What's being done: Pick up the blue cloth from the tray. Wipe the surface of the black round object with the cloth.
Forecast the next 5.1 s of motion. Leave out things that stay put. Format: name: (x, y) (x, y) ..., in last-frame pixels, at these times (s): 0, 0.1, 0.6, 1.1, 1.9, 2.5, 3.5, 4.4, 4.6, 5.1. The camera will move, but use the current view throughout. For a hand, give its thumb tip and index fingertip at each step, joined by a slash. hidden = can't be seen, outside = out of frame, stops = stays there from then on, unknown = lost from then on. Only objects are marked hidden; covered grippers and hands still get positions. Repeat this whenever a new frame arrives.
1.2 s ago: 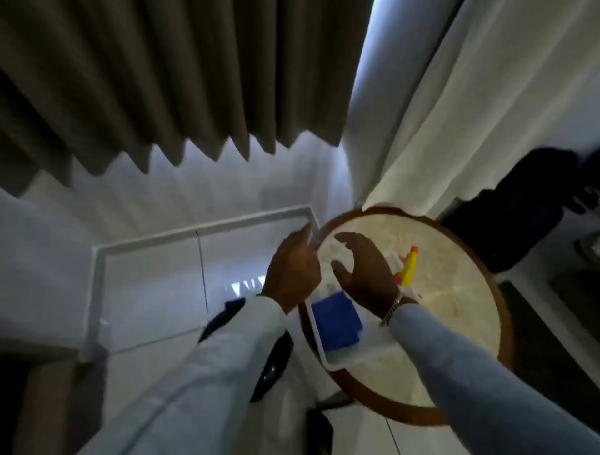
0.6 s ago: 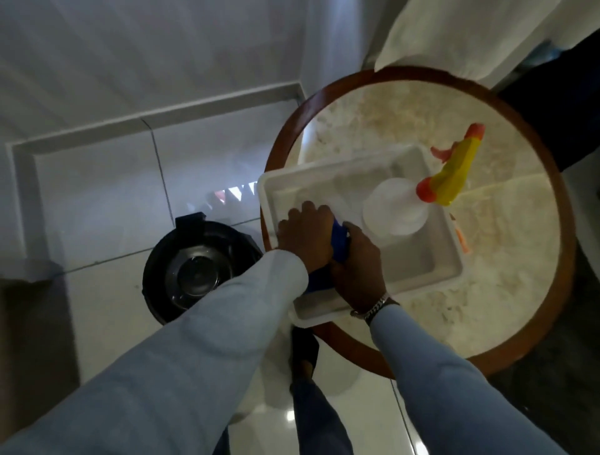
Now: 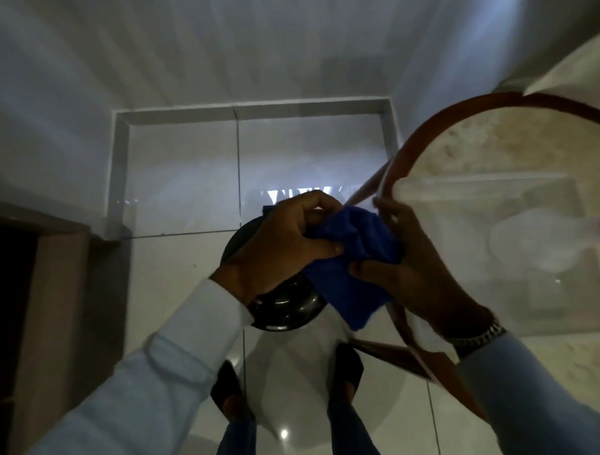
blue cloth: (352, 263) (311, 258) (290, 256) (295, 261) (295, 257) (281, 267) (276, 269) (255, 287) (288, 305) (265, 290)
left hand: (342, 246)/(345, 216) (297, 242)/(297, 216) (260, 308)/(249, 242) (261, 306)/(260, 236) (262, 305)/(259, 237) (262, 303)/(258, 237) (285, 288)/(288, 260) (271, 292)/(254, 275) (309, 313)/(287, 292) (284, 298)/(268, 278)
right hand: (348, 267)/(362, 214) (309, 264)/(312, 246) (293, 278)/(290, 258) (274, 277)/(285, 250) (271, 262)/(288, 238) (257, 277)/(268, 250) (302, 248)/(303, 230) stops

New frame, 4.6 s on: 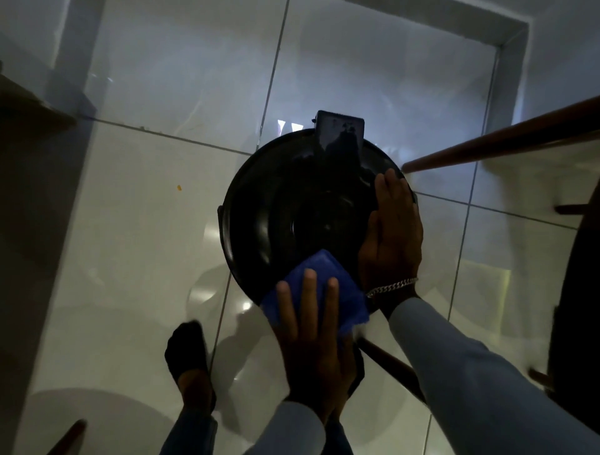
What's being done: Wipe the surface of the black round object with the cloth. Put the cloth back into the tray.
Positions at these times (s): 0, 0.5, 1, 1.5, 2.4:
blue cloth: (317, 295) (287, 263) (313, 290) (343, 318) hidden
left hand: (353, 321)/(328, 278) (319, 286)/(300, 244) (285, 230)/(289, 175) (289, 240)/(293, 188) unknown
right hand: (375, 212)/(385, 178) (377, 211)/(387, 179) (271, 315)/(311, 259) (315, 331)/(356, 311) unknown

